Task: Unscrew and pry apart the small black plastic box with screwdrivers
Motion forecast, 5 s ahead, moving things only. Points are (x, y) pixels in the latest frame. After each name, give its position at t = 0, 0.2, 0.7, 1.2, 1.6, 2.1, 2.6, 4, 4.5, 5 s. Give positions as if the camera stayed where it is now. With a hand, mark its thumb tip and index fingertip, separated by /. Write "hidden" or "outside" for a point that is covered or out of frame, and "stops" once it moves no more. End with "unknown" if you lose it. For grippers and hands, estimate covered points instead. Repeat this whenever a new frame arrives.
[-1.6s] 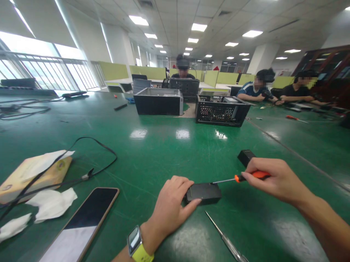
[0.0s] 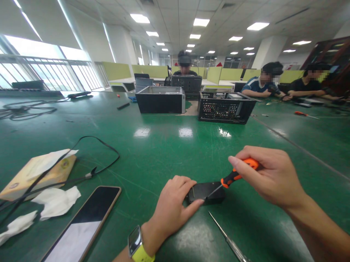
small black plastic box: (207, 193) (206, 193) (206, 193) (206, 195) (207, 195) (208, 194) (207, 194) (208, 193) (207, 193) (249, 160)
orange and black screwdriver: (230, 178) (229, 179) (223, 176) (243, 171) (240, 185) stops
clear-handled screwdriver: (230, 242) (230, 242) (230, 242) (230, 242) (230, 242) (232, 234) (225, 232) (223, 218) (227, 231) (227, 231)
left hand: (200, 201)/(198, 187) (200, 201)/(198, 186) (200, 201)/(198, 186) (200, 200)/(198, 187) (201, 199)/(198, 186) (201, 199)/(198, 187) (201, 199)/(198, 187) (202, 202)/(197, 188) (199, 200)/(198, 187) (194, 190)/(191, 177)
right hand: (231, 160)/(237, 173) (230, 161)/(236, 173) (232, 172)/(224, 162) (245, 175)/(244, 170) (233, 213)/(246, 218) (234, 249)/(254, 256) (218, 223)/(228, 242) (217, 256)/(221, 260) (225, 202)/(223, 188) (247, 167)/(254, 161)

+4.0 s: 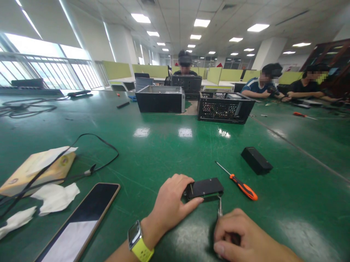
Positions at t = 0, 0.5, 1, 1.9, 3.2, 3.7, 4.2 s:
small black plastic box: (205, 189) (204, 190) (247, 158) stops
small black plastic box: (256, 160) (256, 160) (256, 160) (261, 159) (206, 188) stops
orange and black screwdriver: (238, 182) (238, 182) (238, 182) (238, 182) (244, 171) (247, 182) (251, 178)
clear-handled screwdriver: (220, 215) (223, 227) stops
left hand: (200, 199)/(195, 186) (197, 197)/(196, 185) (192, 187)/(189, 175) (192, 189)/(192, 187) (196, 195)/(194, 184) stops
right hand: (214, 252)/(218, 256) (222, 199)/(221, 185) (244, 165)/(252, 160) (263, 164)/(267, 162) (250, 175)/(242, 175) (251, 179)/(249, 184) (253, 179)/(252, 180)

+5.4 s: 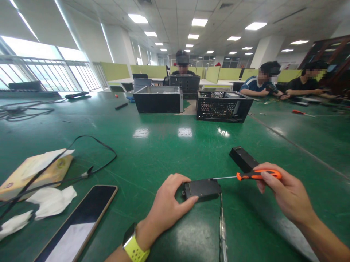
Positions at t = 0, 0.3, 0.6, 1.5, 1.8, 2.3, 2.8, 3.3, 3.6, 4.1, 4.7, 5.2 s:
orange and black screwdriver: (246, 176) (243, 174) (230, 167) (225, 172) (222, 173) (232, 154) (230, 179) stops
clear-handled screwdriver: (223, 227) (223, 227) (223, 227) (223, 227) (223, 227) (223, 227) (223, 227) (224, 231) (231, 230) (239, 233) (236, 234) (231, 232)
right hand: (261, 172)/(254, 171) (258, 170)/(251, 170) (235, 161)/(233, 156) (228, 153)/(231, 164) (233, 167)/(224, 161) (241, 163)/(241, 157) (224, 216)/(229, 218) outside/(229, 257) (237, 247)/(235, 244) (245, 256)/(236, 243) outside/(233, 251) (237, 257)/(223, 249)

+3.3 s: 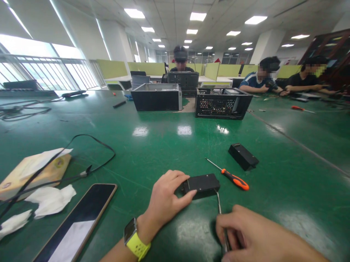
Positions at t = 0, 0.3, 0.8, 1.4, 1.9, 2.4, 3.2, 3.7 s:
clear-handled screwdriver: (223, 226) (230, 225) (237, 228) (235, 229) (230, 227) (218, 222) (213, 222) (220, 237)
right hand: outside/(228, 251) (236, 242)/(234, 239) (243, 250)/(235, 237) outside/(232, 246) (235, 250)/(222, 243) (216, 233)/(208, 224) (210, 235)/(201, 224) (221, 255)/(213, 242)

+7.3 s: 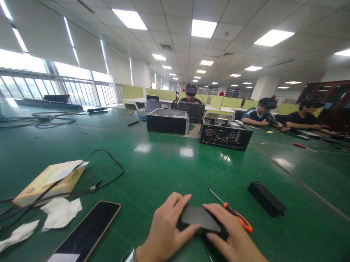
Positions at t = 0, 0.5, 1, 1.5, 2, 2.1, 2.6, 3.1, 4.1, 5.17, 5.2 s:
small black plastic box: (200, 220) (198, 226) stops
orange and black screwdriver: (231, 210) (230, 210) (231, 200) (244, 205) (252, 199) (244, 200) (238, 206) (213, 197) (212, 207) (226, 186) (226, 189)
left hand: (195, 224)/(192, 199) (201, 236)/(195, 214) (201, 237)/(194, 215) (205, 240)/(194, 214) (202, 236)/(195, 214) (200, 235)/(195, 213) (201, 236)/(196, 214) (204, 245)/(195, 214) (205, 245)/(195, 216) (204, 242)/(195, 216) (204, 242)/(195, 217)
right hand: (212, 231)/(205, 206) (229, 214)/(230, 209) (234, 206)/(231, 206) (253, 195)/(250, 189) (263, 195)/(259, 188) (259, 197)/(255, 189) (251, 202)/(247, 191) (211, 190)/(222, 195) (218, 190)/(229, 202) (237, 193)/(240, 190) (236, 195)/(240, 194)

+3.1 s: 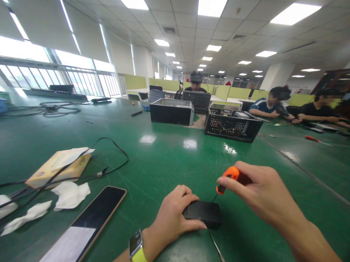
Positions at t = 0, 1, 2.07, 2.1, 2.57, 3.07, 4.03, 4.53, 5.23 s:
orange and black screwdriver: (222, 186) (221, 197) (235, 176) (234, 179) (229, 197) stops
clear-handled screwdriver: (219, 252) (219, 252) (219, 252) (219, 252) (219, 252) (232, 256) (216, 251) (214, 256) (211, 261)
left hand: (208, 231)/(200, 202) (209, 232)/(200, 203) (209, 229)/(199, 204) (209, 229)/(199, 204) (209, 226)/(199, 204) (209, 224)/(199, 204) (209, 226)/(200, 206) stops
right hand: (219, 179)/(230, 184) (226, 179)/(237, 193) (245, 183)/(248, 181) (244, 186)/(248, 184) (231, 226)/(245, 235) outside (232, 253)/outside unknown

